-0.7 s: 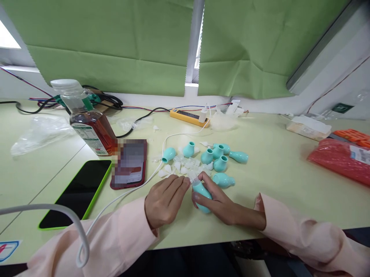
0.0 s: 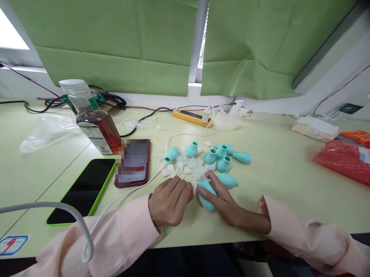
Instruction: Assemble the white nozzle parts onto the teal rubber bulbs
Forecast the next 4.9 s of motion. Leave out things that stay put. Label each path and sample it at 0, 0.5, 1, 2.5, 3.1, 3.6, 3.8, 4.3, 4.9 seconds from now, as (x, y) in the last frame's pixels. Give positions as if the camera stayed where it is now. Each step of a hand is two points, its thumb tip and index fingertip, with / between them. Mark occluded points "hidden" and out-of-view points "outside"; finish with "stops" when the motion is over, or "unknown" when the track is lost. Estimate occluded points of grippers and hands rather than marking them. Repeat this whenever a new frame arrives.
teal rubber bulb: (207, 195) (210, 186) (203, 204) (196, 158) stops
teal rubber bulb: (228, 149) (228, 149) (228, 149) (228, 149) (235, 128) (207, 180) (208, 193) (213, 177) (207, 197)
clear plastic nozzle connector: hidden hidden hidden hidden (222, 116) (204, 168) (195, 195) (198, 174) (195, 183)
left hand: (191, 190)/(191, 192) (180, 171)/(186, 170) (198, 197)/(190, 203) (183, 180)/(189, 175) (186, 183)/(187, 175) (196, 188)/(180, 200) (202, 199)/(184, 208) (188, 184)/(180, 172) (192, 187)/(190, 190)
right hand: (201, 184)/(203, 184) (200, 189)/(198, 181) (193, 208)/(194, 207) (233, 140)/(227, 128) (235, 140)/(236, 126) (209, 191)/(199, 175) (198, 199)/(194, 191) (203, 183)/(200, 176) (200, 192)/(196, 190)

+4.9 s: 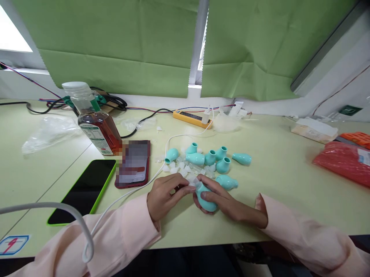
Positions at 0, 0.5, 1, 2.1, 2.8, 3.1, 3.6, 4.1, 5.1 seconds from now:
teal rubber bulb: (196, 158) (196, 158) (196, 158) (196, 158) (196, 158) (196, 158) (198, 150) (197, 137) (197, 137)
teal rubber bulb: (206, 198) (202, 198) hidden (202, 196) (211, 212) (215, 210) (212, 192) (206, 165) (209, 157)
teal rubber bulb: (210, 158) (210, 158) (210, 158) (210, 158) (210, 158) (210, 158) (212, 153) (217, 145) (217, 145)
teal rubber bulb: (221, 153) (221, 153) (221, 153) (221, 153) (221, 153) (221, 153) (225, 151) (227, 146) (227, 146)
teal rubber bulb: (223, 165) (223, 165) (223, 165) (223, 165) (223, 165) (223, 165) (231, 162) (238, 154) (238, 154)
teal rubber bulb: (242, 159) (242, 159) (242, 159) (242, 159) (242, 159) (242, 159) (246, 160) (248, 151) (248, 151)
teal rubber bulb: (226, 182) (226, 182) (226, 182) (226, 182) (226, 182) (226, 182) (225, 172) (227, 158) (228, 158)
clear plastic nozzle connector: (195, 183) (197, 178) (196, 179) (187, 190) (174, 193) (183, 199) hidden hidden (181, 177)
left hand: (192, 188)/(190, 191) (187, 185)/(192, 183) (188, 186)/(194, 184) (188, 182)/(186, 185) (185, 200)/(174, 199) (189, 205)/(183, 197) (197, 177)/(196, 173) (194, 171)/(193, 166) (185, 181)/(186, 174)

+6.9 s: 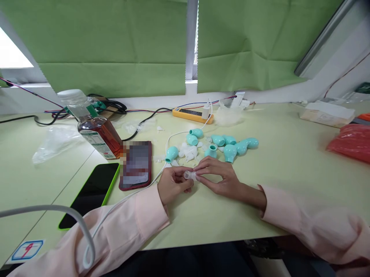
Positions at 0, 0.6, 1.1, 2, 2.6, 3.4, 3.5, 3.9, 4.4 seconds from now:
teal rubber bulb: (210, 152) (210, 152) (210, 152) (210, 152) (210, 152) (210, 152) (210, 152) (211, 153) (213, 162)
right hand: (199, 178)/(195, 177) (198, 179)/(193, 179) (198, 180)/(195, 171) (200, 184)/(196, 177) (198, 183)/(196, 177) (205, 168)/(204, 160) (205, 163)/(209, 150) (206, 156)/(207, 137) (208, 168)/(202, 156)

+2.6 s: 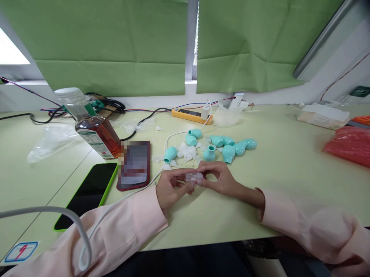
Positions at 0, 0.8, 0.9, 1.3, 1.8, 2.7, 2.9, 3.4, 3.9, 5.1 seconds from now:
teal rubber bulb: (209, 154) (209, 154) (209, 154) (210, 153) (213, 163) (213, 179) (213, 180) (212, 181) (211, 177) (188, 180)
clear plastic nozzle connector: (194, 178) (189, 176) (189, 175) (190, 174) (191, 175) (193, 177) (192, 178) (193, 179) (192, 178) (184, 172)
left hand: (198, 183)/(199, 172) (195, 178)/(193, 172) (195, 177)/(192, 172) (198, 183)/(193, 170) (196, 180)/(194, 171) (199, 180)/(195, 179) (199, 181)/(197, 177) (200, 185)/(200, 179) (199, 186)/(200, 178) (190, 175)/(190, 171)
right hand: (197, 183)/(194, 178) (203, 169)/(203, 160) (204, 164)/(208, 151) (205, 156)/(206, 137) (207, 168)/(201, 157) (204, 185)/(204, 176) (204, 185)/(205, 176) (203, 187)/(205, 177) (202, 187)/(204, 175) (207, 159)/(203, 150)

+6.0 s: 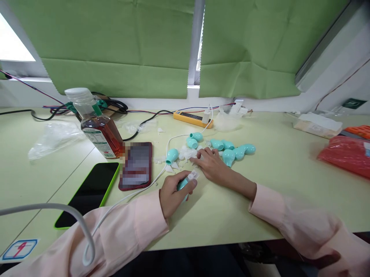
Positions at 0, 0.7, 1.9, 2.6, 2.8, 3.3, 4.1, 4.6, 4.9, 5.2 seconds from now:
teal rubber bulb: (183, 185) (181, 185) (184, 193) (184, 197) (185, 200) (183, 190) (191, 184) (248, 140) stops
clear plastic nozzle connector: (193, 175) (192, 178) (195, 187) (194, 189) (196, 192) (193, 183) (200, 172) (253, 131) stops
white nozzle tip: hidden (201, 174) (202, 184) (201, 186) (202, 188) (200, 179) (205, 165) (256, 127) stops
left hand: (197, 180)/(197, 182) (197, 182)/(198, 184) (199, 191)/(200, 192) (197, 194)/(202, 188) (198, 196)/(201, 186) (201, 187)/(198, 196) (198, 190)/(196, 172) (194, 189)/(200, 183) stops
right hand: (202, 163)/(192, 161) (206, 174)/(202, 171) (210, 188)/(206, 188) (208, 191)/(205, 190) (208, 191)/(207, 191) (204, 181)/(196, 176) (212, 156)/(209, 166) (259, 122)/(257, 127) (264, 119)/(269, 113) (214, 159)/(210, 152)

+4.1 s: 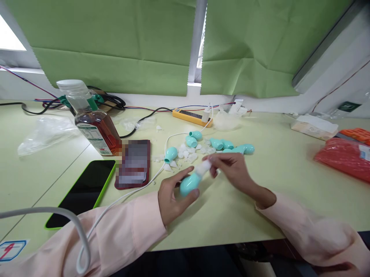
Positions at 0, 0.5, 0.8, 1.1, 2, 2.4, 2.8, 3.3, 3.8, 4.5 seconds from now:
teal rubber bulb: (190, 184) (249, 140) stops
clear plastic nozzle connector: (200, 172) (254, 131) stops
white nozzle tip: (206, 165) (257, 127) stops
clear plastic nozzle connector: hidden (205, 163) (205, 163) (205, 163) (198, 161) (184, 170) (185, 170) (189, 177) stops
left hand: (197, 190)/(194, 172) (192, 189)/(198, 183) (191, 189)/(199, 185) (190, 187)/(197, 184) (192, 182)/(192, 178) (187, 173)/(184, 166) (188, 175)/(186, 168) (194, 182)/(191, 173) stops
right hand: (212, 156)/(208, 165) (259, 123)/(256, 127) (264, 119)/(269, 113) (214, 159)/(210, 151) (197, 163)/(193, 157) (196, 175)/(192, 160) (196, 169)/(192, 168) (197, 180)/(192, 175) (198, 175)/(192, 171) (199, 178)/(191, 174)

